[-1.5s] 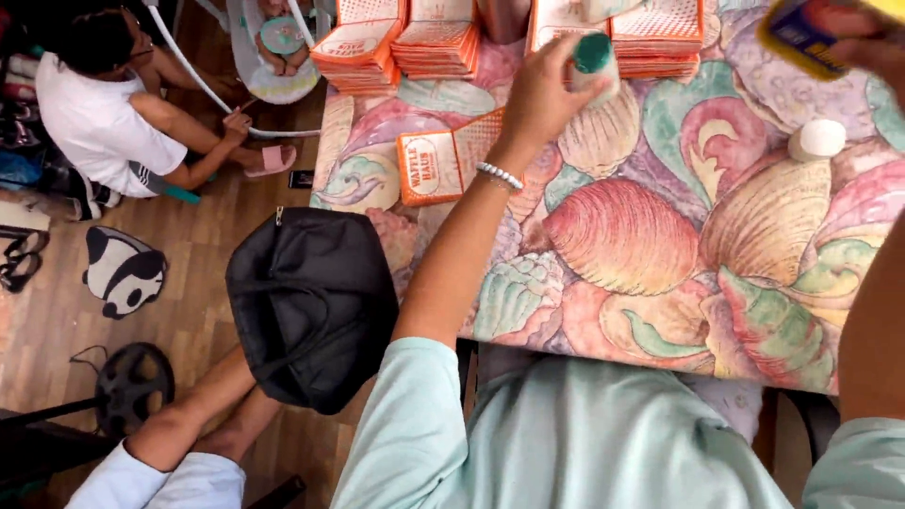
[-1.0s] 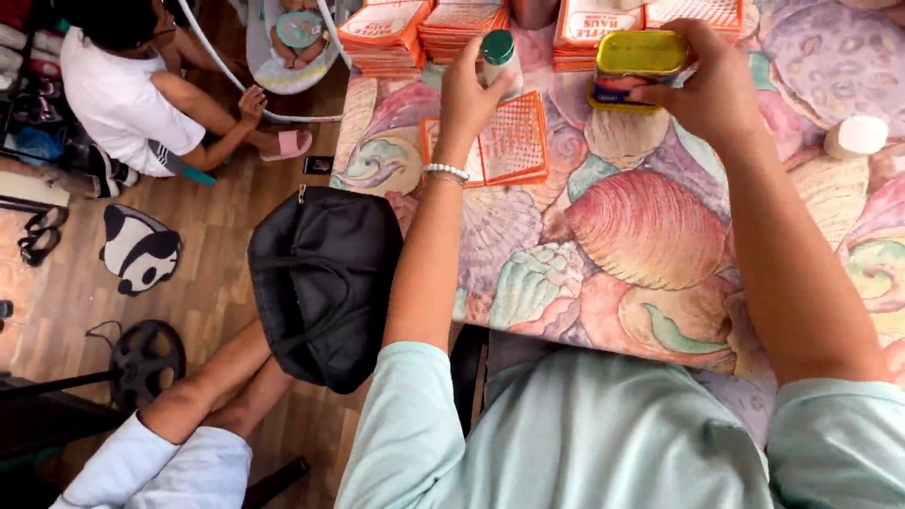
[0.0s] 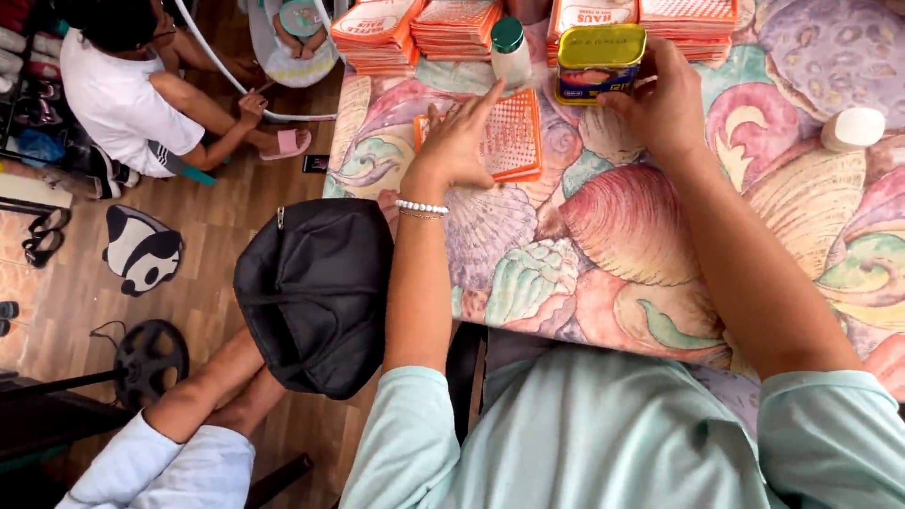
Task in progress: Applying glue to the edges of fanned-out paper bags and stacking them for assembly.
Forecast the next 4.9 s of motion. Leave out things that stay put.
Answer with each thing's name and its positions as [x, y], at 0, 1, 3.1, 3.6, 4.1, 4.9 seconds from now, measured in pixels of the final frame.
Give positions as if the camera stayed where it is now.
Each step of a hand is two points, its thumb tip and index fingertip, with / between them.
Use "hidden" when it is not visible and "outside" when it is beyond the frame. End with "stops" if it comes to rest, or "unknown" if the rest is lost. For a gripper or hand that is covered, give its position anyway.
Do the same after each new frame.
blue and gold luncheon meat can: [600, 64] [599, 67] [568, 78] stops
left hand: [493, 192]/[503, 80] [342, 238]/[328, 239] [648, 202]/[658, 188] [653, 202]/[659, 186] [682, 174]/[686, 145] [678, 213]/[711, 238]
right hand: [601, 100]/[635, 50] [605, 94]/[633, 54] outside unknown

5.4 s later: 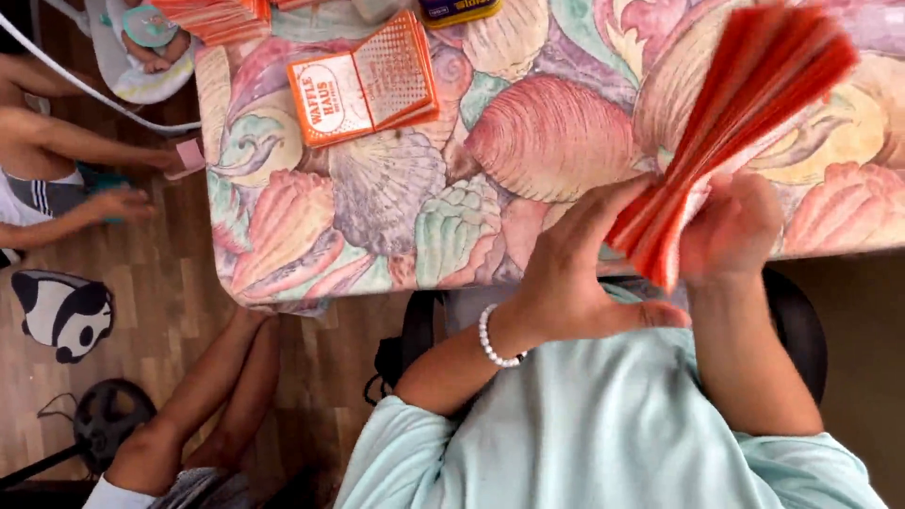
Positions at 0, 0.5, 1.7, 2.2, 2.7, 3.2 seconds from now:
thick rubber-banded bundle of orange paper bags: [721, 141] [641, 161] [655, 156] [641, 163] stops
left hand: [682, 315]/[645, 181] [560, 206]/[572, 157] [564, 178]/[612, 167] [558, 172]/[579, 162] [555, 169]/[572, 157] [554, 165]/[572, 155]
right hand: [715, 182]/[695, 157] [761, 188]/[836, 177] [666, 175]/[643, 176] [583, 214]/[620, 181] [581, 209]/[573, 213] [586, 222]/[591, 231]

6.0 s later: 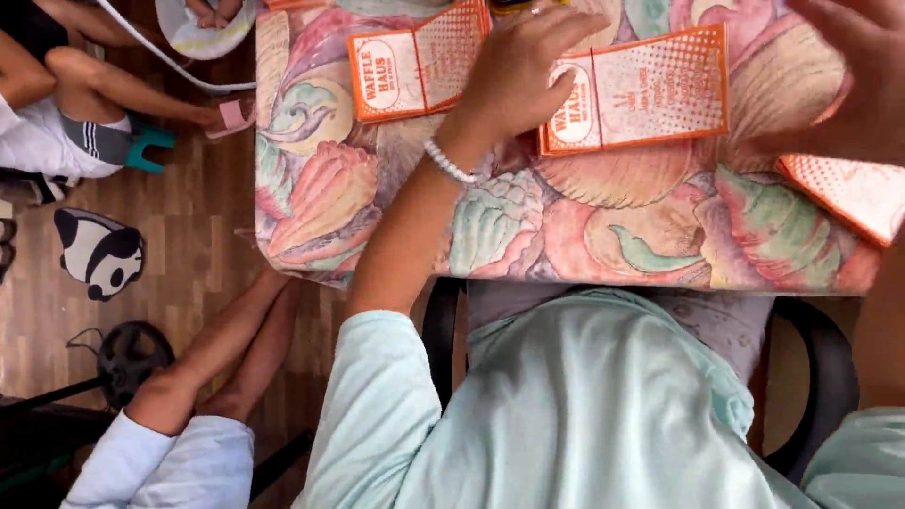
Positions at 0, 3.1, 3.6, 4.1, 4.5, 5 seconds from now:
thick rubber-banded bundle of orange paper bags: [636, 92] [675, 53] stops
loose stack of orange paper bags: [851, 191] hidden [896, 212] [869, 219] [779, 210] [675, 226]
thin stack of orange paper bags: hidden hidden hidden hidden [890, 190] [865, 206]
left hand: [556, 60]/[593, 31] [639, 59]/[627, 5] [826, 188]/[832, 107] [813, 186]/[822, 153] [679, 191]/[680, 178] [603, 227]/[595, 221]

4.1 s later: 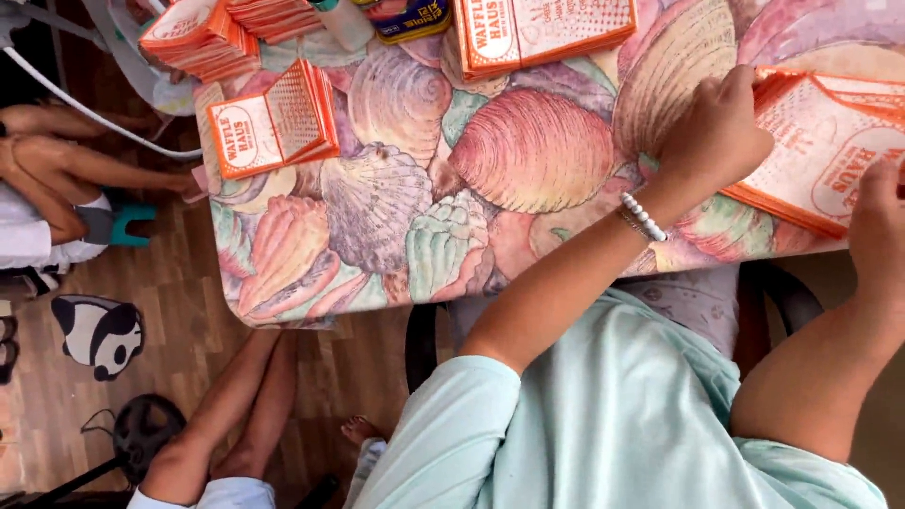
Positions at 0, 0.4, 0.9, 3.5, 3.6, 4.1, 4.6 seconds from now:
loose stack of orange paper bags: [817, 153] [707, 158] [610, 193] [579, 173] [575, 171] [575, 177] [573, 137]
thin stack of orange paper bags: hidden [822, 120] [808, 140] hidden hidden hidden hidden
left hand: [749, 131]/[752, 97] [612, 159]/[609, 146] [544, 207]/[537, 203] [518, 200]/[511, 199] [512, 198]/[503, 198] [492, 195]/[509, 188] [475, 119]/[476, 119]
right hand: [878, 162]/[882, 208] [856, 185]/[886, 143] [792, 149]/[824, 84] [716, 158]/outside [675, 186]/[665, 46] [600, 185]/[622, 128] [627, 127]/[620, 91]

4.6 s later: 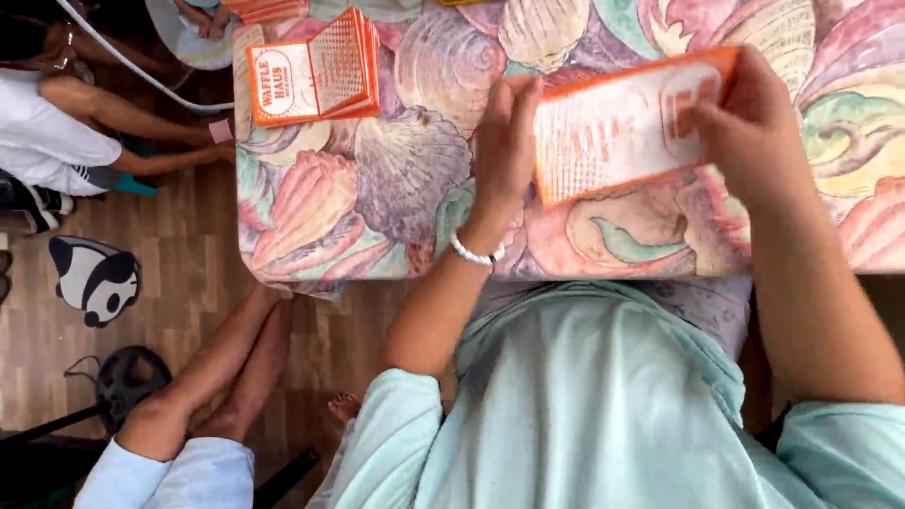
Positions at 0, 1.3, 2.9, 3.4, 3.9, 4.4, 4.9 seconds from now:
loose stack of orange paper bags: [633, 124] [624, 3] [616, 24] [624, 22] [625, 17] stops
fanned bunch of orange paper bags: hidden hidden hidden hidden hidden [649, 144] [644, 162]
left hand: [539, 90]/[533, 94] [596, 65]/outside [570, 31]/[562, 14] [566, 21]/[579, 3] [580, 28]/[566, 35] [608, 43]/[609, 38] [572, 139]/[567, 86]
right hand: [691, 121]/[690, 82] [644, 44]/outside unknown

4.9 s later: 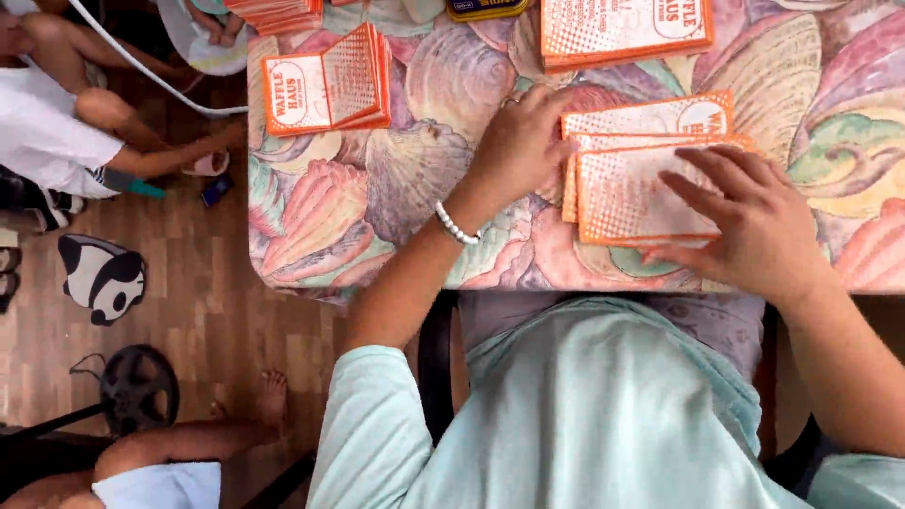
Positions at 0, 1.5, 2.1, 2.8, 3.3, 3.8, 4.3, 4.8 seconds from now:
fanned bunch of orange paper bags: [653, 173] [653, 183] [669, 175] [774, 127] [698, 175] [686, 181] [605, 175] [635, 167]
left hand: [580, 147]/[576, 94] [557, 115]/[555, 112] [652, 106]/[638, 78] [683, 136]/[667, 133] [636, 192]/[643, 172] [617, 205]/[611, 206] [547, 198]/[528, 190] [552, 219]/[539, 170]
right hand: [642, 253]/[662, 175] [620, 35]/[618, 47] [656, 244]/[660, 222] [783, 175]/outside [699, 178]/[728, 140] [671, 187]/[728, 151] [620, 169]/[623, 161] [685, 154]/[713, 186]

